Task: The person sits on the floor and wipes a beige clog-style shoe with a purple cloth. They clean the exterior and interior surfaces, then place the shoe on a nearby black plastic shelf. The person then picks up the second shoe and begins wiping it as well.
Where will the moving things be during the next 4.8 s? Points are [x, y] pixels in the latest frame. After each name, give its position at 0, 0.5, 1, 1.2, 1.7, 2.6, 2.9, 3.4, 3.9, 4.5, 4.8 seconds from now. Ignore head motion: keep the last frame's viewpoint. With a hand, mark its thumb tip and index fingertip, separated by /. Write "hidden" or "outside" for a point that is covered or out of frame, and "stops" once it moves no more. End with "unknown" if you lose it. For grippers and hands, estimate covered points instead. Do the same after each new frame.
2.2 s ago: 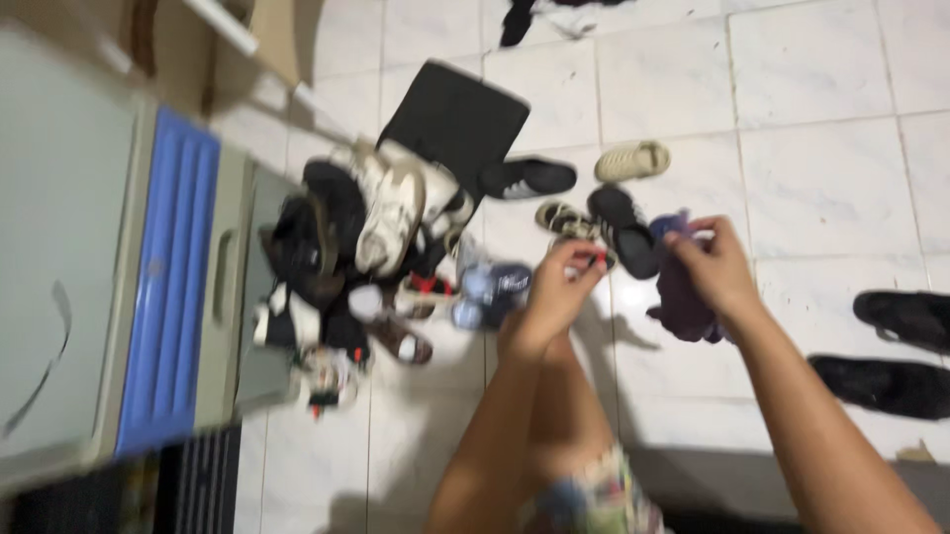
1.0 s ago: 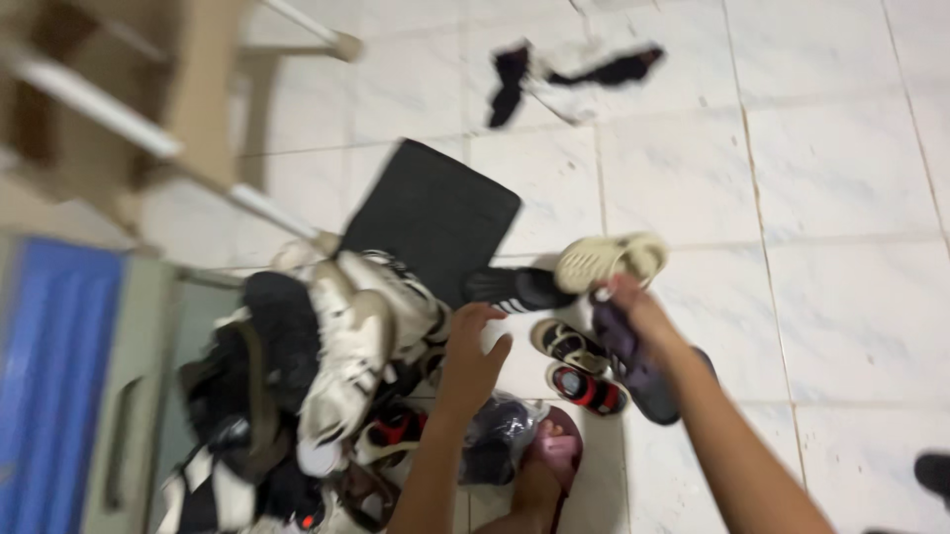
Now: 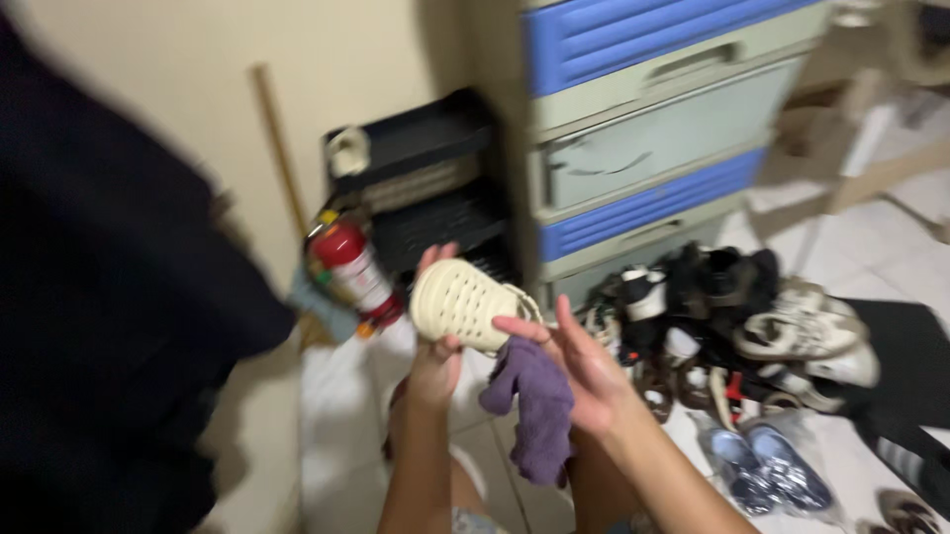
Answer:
beige clog shoe: [469, 307] [595, 285] [663, 305] [626, 340] [627, 342] [539, 371] [538, 373] [563, 384] [562, 397] [540, 373] [548, 381]
purple cloth: [534, 403] [614, 414] [669, 403] [670, 431] [698, 355] [585, 378] [583, 387] [608, 395] [596, 423] [571, 399] [585, 408]
left hand: [454, 337]/[436, 260] [623, 325]/[535, 237] [687, 362]/[594, 263] [619, 318]/[606, 289] [595, 317]/[627, 291] [527, 337]/[560, 300] [509, 326]/[555, 304] [557, 344]/[591, 328] [539, 341]/[575, 322] [498, 323]/[543, 317] [522, 326]/[558, 317]
right hand: [567, 300]/[499, 327] [620, 317]/[613, 286] [677, 330]/[671, 296] [657, 386]/[665, 347] [711, 356]/[724, 330] [571, 337]/[575, 304] [603, 347]/[578, 326] [601, 315]/[581, 295] [596, 373]/[588, 368] [572, 403]/[552, 382] [572, 350]/[561, 333]

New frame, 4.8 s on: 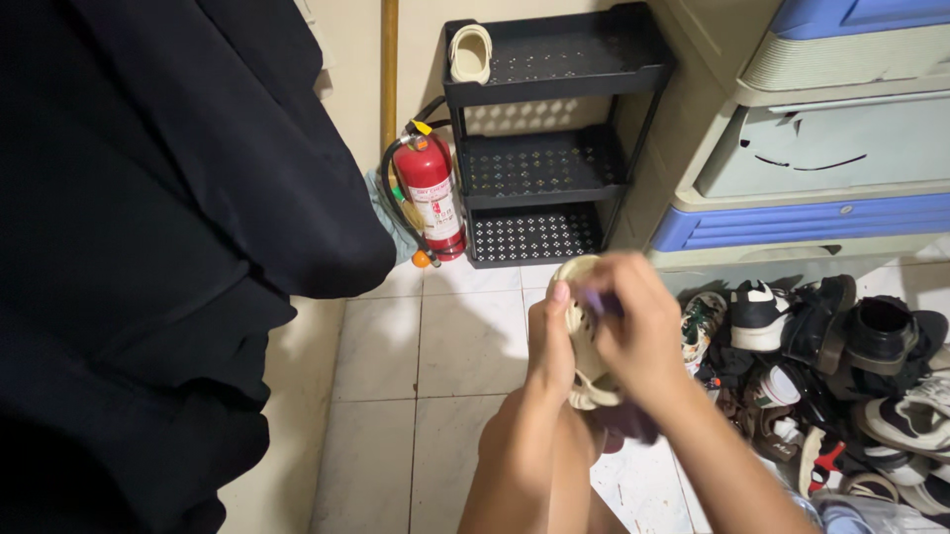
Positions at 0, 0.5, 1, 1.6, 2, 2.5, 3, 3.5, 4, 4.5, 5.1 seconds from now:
beige clog shoe: [583, 329] [575, 319] [596, 323] [603, 308] [617, 316] [611, 314] [600, 307] [592, 302] [603, 307] [606, 314] [616, 326]
purple cloth: [616, 363] [589, 352] [623, 336] [640, 330] [669, 321] [658, 340] [643, 302] [615, 297] [640, 317] [645, 307] [658, 318]
left hand: [554, 282]/[591, 277] [531, 275]/[575, 278] [567, 281]/[585, 270] [623, 324]/[582, 252] [639, 353]/[600, 258] [628, 347]/[591, 265] [621, 340]/[587, 260] [602, 337]/[582, 254] [613, 334]/[592, 251] [614, 339]/[595, 258] [623, 343]/[622, 261]
right hand: [606, 306]/[597, 287] [588, 351]/[576, 329] [601, 268]/[593, 243] [643, 295]/[650, 288] [677, 239]/[677, 237] [660, 253]/[655, 234] [647, 254]/[643, 239] [625, 290]/[623, 283] [649, 284]/[630, 262] [654, 269]/[645, 252] [661, 270]/[660, 258]

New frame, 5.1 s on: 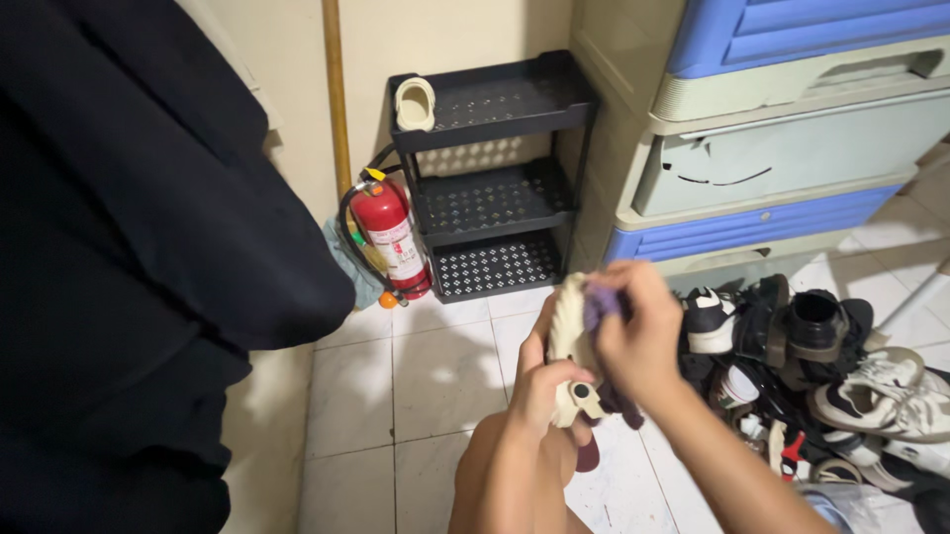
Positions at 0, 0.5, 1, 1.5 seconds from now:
purple cloth: [607, 338] [622, 356] [613, 339] [615, 344]
left hand: [578, 364]/[573, 287] [568, 322]/[575, 295] stops
right hand: [605, 293]/[603, 283] [606, 278]/[596, 259] stops

